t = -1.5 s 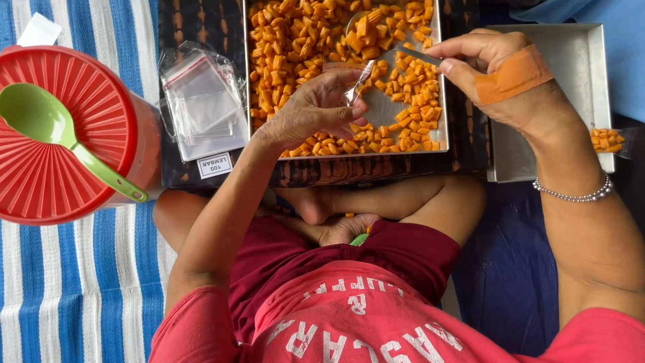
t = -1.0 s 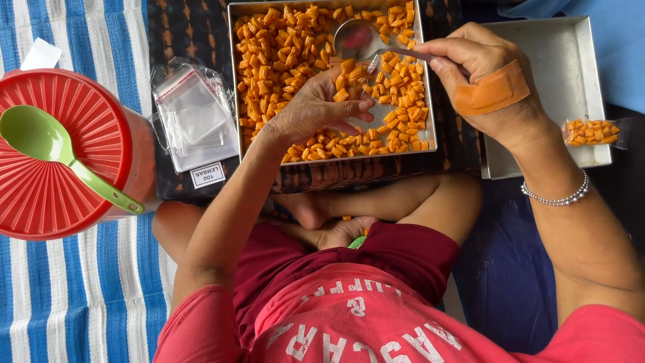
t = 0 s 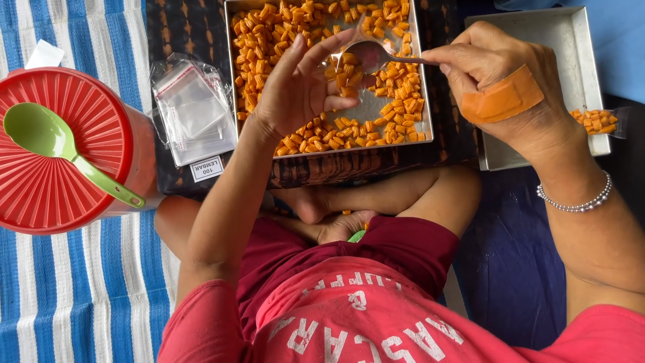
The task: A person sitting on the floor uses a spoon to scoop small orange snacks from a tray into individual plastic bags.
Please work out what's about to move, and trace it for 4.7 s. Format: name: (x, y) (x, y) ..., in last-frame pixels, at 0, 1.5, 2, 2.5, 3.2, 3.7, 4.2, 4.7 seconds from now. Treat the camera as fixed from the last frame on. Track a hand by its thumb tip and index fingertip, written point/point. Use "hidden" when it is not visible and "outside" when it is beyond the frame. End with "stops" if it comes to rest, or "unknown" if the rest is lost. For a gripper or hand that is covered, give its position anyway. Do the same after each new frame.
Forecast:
metal spoon: (391, 57) (386, 81) (393, 77) (400, 60) (375, 73) (374, 62) (384, 45) (377, 65)
small clear plastic bag: (348, 73) (339, 102) (347, 93) (281, 93) (293, 97) (328, 93) (333, 85) (338, 85)
left hand: (303, 39)/(354, 32) (343, 107)/(333, 55) (319, 95)/(331, 55) (245, 100)/(263, 67) (257, 100)/(277, 70) (300, 84)/(319, 61) (301, 82)/(321, 57) (344, 99)/(323, 54)
right hand: (449, 59)/(423, 55) (447, 93)/(426, 86) (458, 94)/(432, 81) (425, 71)/(420, 69) (413, 83)/(399, 78) (422, 73)/(407, 63) (436, 62)/(416, 53) (430, 73)/(411, 68)

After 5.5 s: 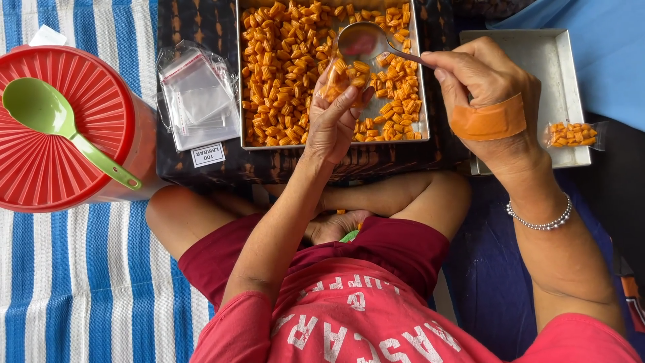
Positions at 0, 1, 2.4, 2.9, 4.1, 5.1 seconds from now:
metal spoon: (389, 49) (409, 54) (396, 61) (392, 75) (412, 29) (382, 30)
small clear plastic bag: (346, 79) (366, 63) (351, 63) (344, 70) (336, 80) (350, 55)
left hand: (354, 90)/(340, 59) (340, 80)/(354, 53) (361, 91)/(357, 67) (357, 103)/(348, 58) (337, 92)/(348, 83) (358, 83)/(359, 61)
right hand: (442, 67)/(426, 55) (380, 82)/(390, 75) (414, 95)/(406, 82) (415, 91)/(406, 82) (465, 46)/(451, 34) (420, 26)/(410, 21)

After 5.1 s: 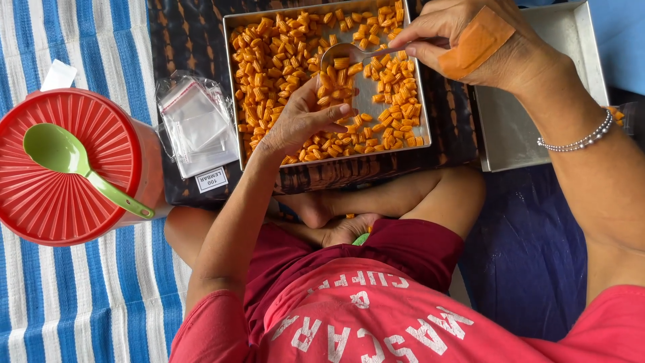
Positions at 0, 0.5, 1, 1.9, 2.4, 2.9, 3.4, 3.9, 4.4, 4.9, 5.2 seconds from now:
metal spoon: (367, 53) (400, 3) (391, 5) (374, 9) (366, 128) (381, 29) (370, 18) (362, 37) (388, 31) (353, 39) (358, 24)
small clear plastic bag: (338, 81) (327, 46) (322, 49) (318, 54) (295, 38) (322, 63) (331, 64) (332, 67) (319, 52) (324, 59) (322, 59)
left hand: (348, 108)/(348, 84) (344, 77)/(339, 50) (342, 80)/(342, 62) (332, 77)/(333, 58) (291, 43)/(306, 38) (334, 88)/(335, 72) (342, 88)/(344, 67) (345, 87)/(346, 56) (334, 76)/(336, 50) (338, 78)/(340, 50) (336, 78)/(335, 42)
right hand: (406, 46)/(396, 41) outside unknown

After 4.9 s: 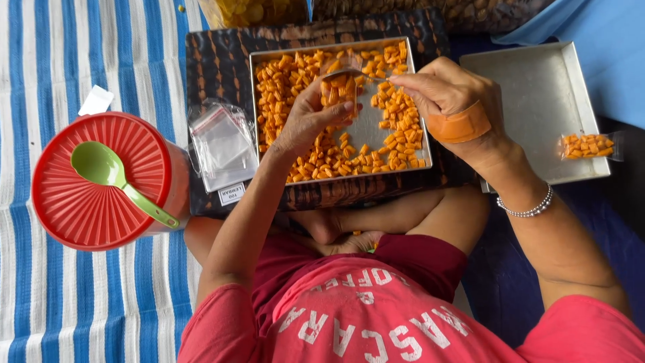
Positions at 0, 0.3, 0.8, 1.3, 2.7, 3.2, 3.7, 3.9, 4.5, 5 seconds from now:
metal spoon: (365, 76) (370, 64) (364, 68) (366, 68) (378, 136) stops
small clear plastic bag: (340, 91) (338, 91) (335, 95) (336, 96) (358, 148) (446, 134) (602, 111) (596, 115) (585, 116) (581, 120)
left hand: (351, 106)/(353, 83) (350, 106)/(349, 77) (347, 108)/(348, 74) (349, 112)/(348, 82) (374, 168)/(373, 143) (375, 186)/(373, 139) (322, 171)/(314, 143) (318, 171)/(311, 143) (321, 173)/(314, 145) (305, 173)/(294, 148)
right hand: (407, 82)/(397, 75) (412, 76)/(400, 68) (401, 81)/(393, 74) (406, 81)/(399, 73) (353, 129)/(352, 129) (440, 138)/(447, 106) (610, 99)/(636, 101) (594, 109)/(617, 99) (589, 109)/(610, 103) (611, 97)/(639, 89)

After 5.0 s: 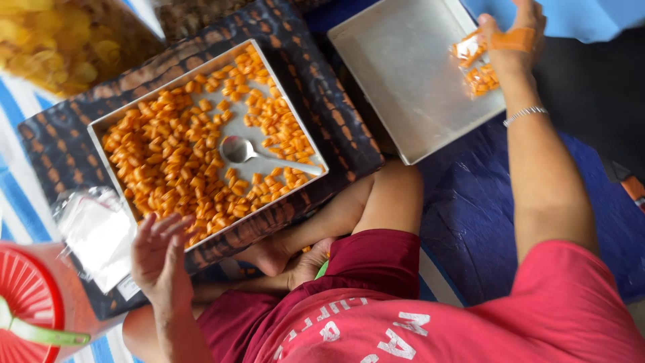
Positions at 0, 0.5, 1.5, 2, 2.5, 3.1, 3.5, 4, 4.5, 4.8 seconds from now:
small clear plastic bag: hidden (75, 239) (187, 214) (253, 242) (247, 229) (233, 234) (239, 241) (253, 226) (262, 208) (253, 212)
left hand: (177, 238)/(152, 217) (112, 255)/(103, 244) (136, 265)/(128, 254) (217, 290)/(240, 257) (225, 258)/(235, 248) (176, 274)/(188, 258) (185, 271)/(196, 251) (212, 269)/(221, 244) (225, 283)/(189, 227) (236, 259)/(237, 235)
right hand: (486, 16)/outside (404, 94)/(405, 73) (159, 289)/(152, 250) (226, 255)/(221, 251) (224, 257)/(204, 240) (211, 278)/(197, 282) (209, 307)/(212, 276) (238, 239)/(244, 233) (255, 234)/(256, 228) (246, 237)/(246, 230)

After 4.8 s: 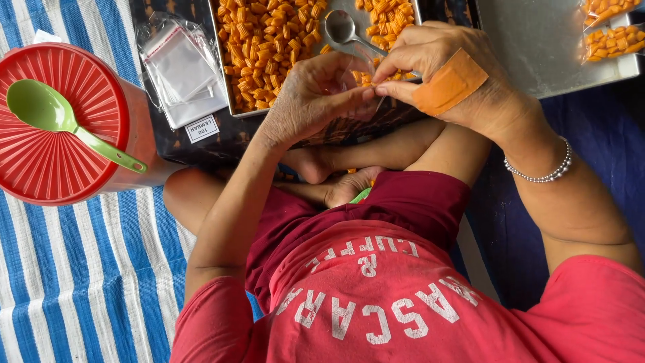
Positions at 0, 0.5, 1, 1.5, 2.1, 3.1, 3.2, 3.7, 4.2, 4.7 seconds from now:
metal spoon: (363, 42) (363, 42) (363, 42) (363, 42) (363, 42) (361, 39) (357, 37) (348, 25) outside outside
small clear plastic bag: (361, 86) (362, 71) (345, 80) (340, 103) (353, 121) (265, 41) (233, 29) (227, 40) (232, 43) (220, 43)
left hand: (374, 95)/(374, 75) (358, 91)/(352, 68) (352, 89)/(350, 67) (366, 110)/(362, 83) (366, 116)/(390, 106) (295, 72)/(293, 27) (264, 52)/(256, 6) (250, 53)/(244, 14) (251, 61)/(250, 25) (237, 59)/(234, 20)
right hand: (374, 87)/(378, 79) (389, 53)/(382, 44) (357, 90)/(358, 85) (349, 125)/(342, 109) (335, 102)/(362, 129) (380, 40)/(384, 38) (373, 46)/(382, 42) (368, 32)/(377, 34) outside outside

